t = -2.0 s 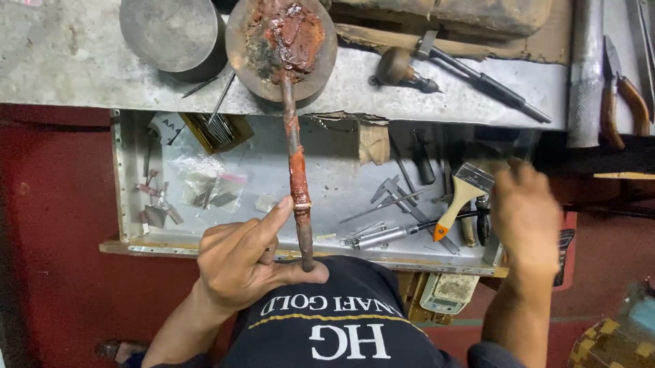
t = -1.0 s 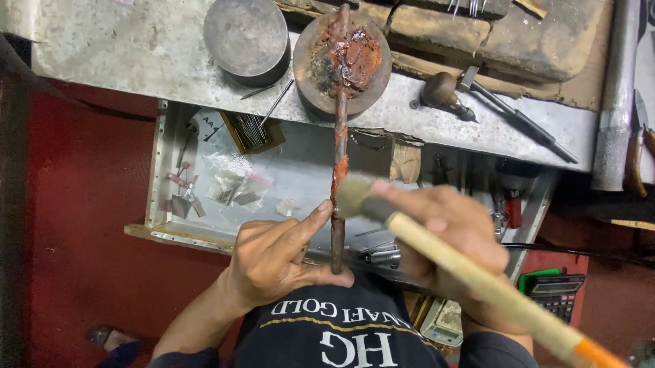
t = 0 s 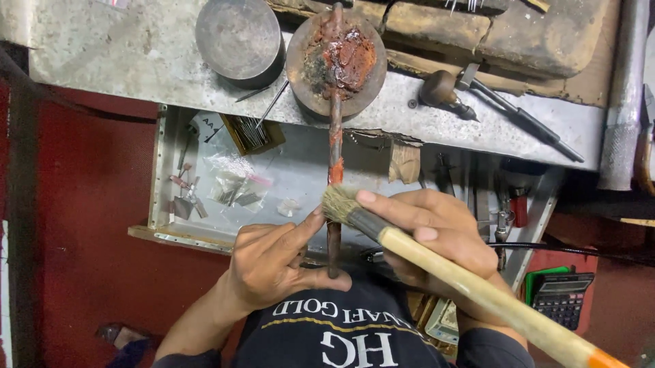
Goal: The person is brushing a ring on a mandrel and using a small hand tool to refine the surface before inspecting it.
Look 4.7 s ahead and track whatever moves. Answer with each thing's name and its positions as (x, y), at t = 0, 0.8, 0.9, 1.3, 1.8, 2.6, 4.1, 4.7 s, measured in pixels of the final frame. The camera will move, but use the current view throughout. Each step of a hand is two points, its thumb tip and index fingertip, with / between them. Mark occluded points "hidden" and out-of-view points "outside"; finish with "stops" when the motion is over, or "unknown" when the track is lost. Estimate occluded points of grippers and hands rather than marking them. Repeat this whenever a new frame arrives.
paintbrush with orange-tipped wooden handle: (450, 274) (422, 274) (475, 262) (441, 267) (442, 270) (440, 277) (493, 276) (420, 287)
right hand: (390, 251)/(427, 246) (416, 245)/(384, 216) (422, 249)/(442, 239) (397, 250)/(425, 234) (403, 246)/(410, 219) (395, 261)/(412, 242) (406, 244)/(397, 218) (402, 273)/(396, 244)

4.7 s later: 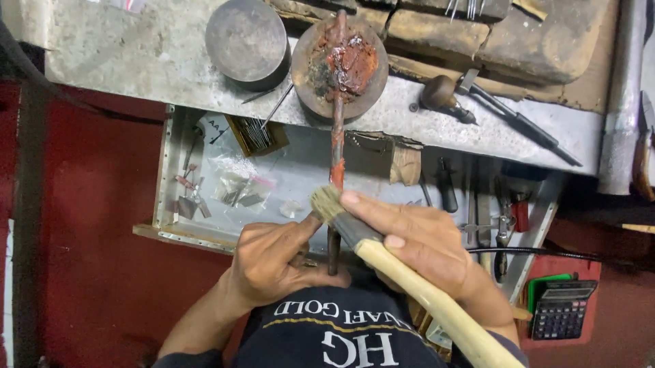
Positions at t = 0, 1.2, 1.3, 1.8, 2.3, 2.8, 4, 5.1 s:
paintbrush with orange-tipped wooden handle: (409, 281) (453, 226) (465, 229) (437, 185) stops
graver with round wooden handle: (444, 98) (444, 98) (444, 98) (444, 98) (418, 220) (391, 229) (381, 223) (381, 208)
right hand: (394, 269)/(386, 240) (454, 247)/(461, 231) (466, 245)/(470, 228) (463, 124)/(478, 112) (399, 233)/(421, 200) (371, 239)/(386, 208) (357, 231)/(372, 201) (366, 221)/(377, 186)

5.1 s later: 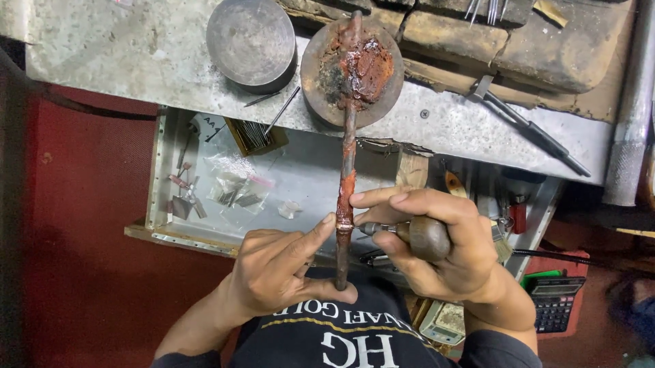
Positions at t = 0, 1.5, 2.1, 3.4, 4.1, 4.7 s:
paintbrush with orange-tipped wooden handle: (458, 191) (458, 191) (486, 234) (463, 322) (462, 332) (514, 280)
graver with round wooden handle: (412, 234) (468, 107) stops
right hand: (384, 238)/(400, 203) (461, 128)/(496, 112) (477, 263)/(493, 252) (409, 266)/(400, 256) (410, 273)/(404, 265) (425, 242)/(435, 233)

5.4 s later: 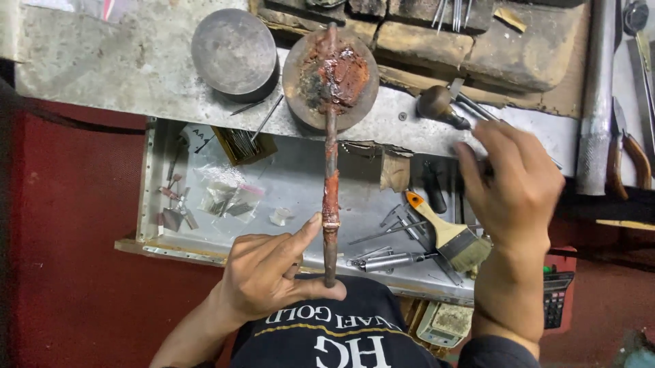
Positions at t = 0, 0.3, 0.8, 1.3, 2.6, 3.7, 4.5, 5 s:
graver with round wooden handle: (440, 106) (474, 175) (406, 235) (404, 238) (381, 222) (366, 233) (408, 174) (465, 126)
right hand: (462, 140)/(477, 134) (447, 157)/(496, 126) (384, 234)/(402, 224) (376, 237)/(397, 228) (354, 240)/(371, 183) (339, 241)/(353, 191) (383, 188)/(393, 136) (462, 167)/(499, 155)

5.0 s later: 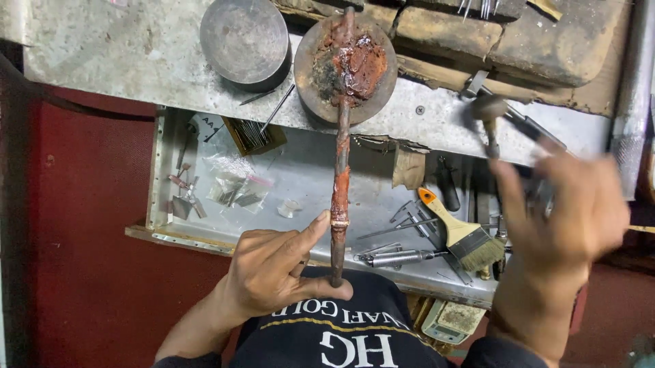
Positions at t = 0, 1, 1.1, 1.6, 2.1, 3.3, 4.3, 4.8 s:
metal mandrel with red wax and ring: (343, 148) (345, 147) (346, 145) (345, 147) (343, 147) (327, 144) stops
paintbrush with orange-tipped wooden handle: (458, 233) (445, 303) (453, 272) (439, 290) (465, 279) (393, 269) (315, 278) (485, 239)
left hand: (354, 292)/(321, 216) (354, 294)/(325, 217) (356, 293)/(326, 216) (356, 292)/(325, 216) (356, 289)/(325, 215) (293, 259)/(285, 207) (283, 258)/(278, 204) (294, 264)/(281, 206)
right hand: (482, 163)/(524, 151) (403, 268)/(424, 258) (400, 245)/(404, 238) (402, 264)/(397, 254) (442, 269)/(448, 250) (390, 264)/(390, 232) (370, 276)/(350, 233) (493, 265)/(502, 239)

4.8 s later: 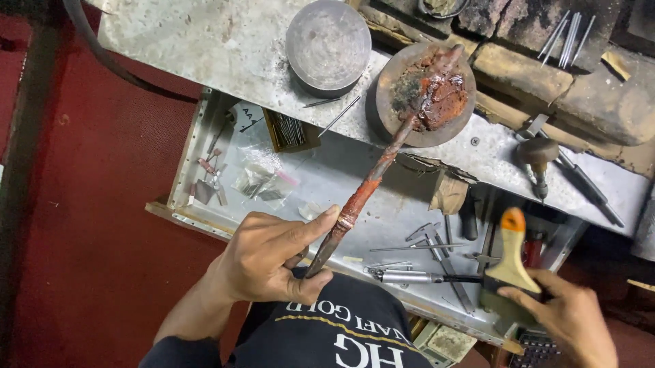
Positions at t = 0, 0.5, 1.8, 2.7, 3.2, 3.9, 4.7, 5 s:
metal mandrel with red wax and ring: (384, 163) (396, 169) (398, 168) stops
paintbrush with orange-tipped wooden handle: (509, 274) (495, 216) stops
graver with round wooden handle: (538, 162) (538, 162) (422, 256) (437, 222) (439, 254) (436, 251) (452, 265) (443, 261)
left hand: (333, 272)/(330, 212) (361, 304)/(353, 225) stops
right hand: (504, 299)/(516, 275) (516, 197)/(557, 189) (417, 256)/(417, 214) (420, 241)/(421, 187) (422, 259)/(442, 219) (415, 256)/(434, 216) (432, 268)/(466, 233) (420, 265)/(452, 226)

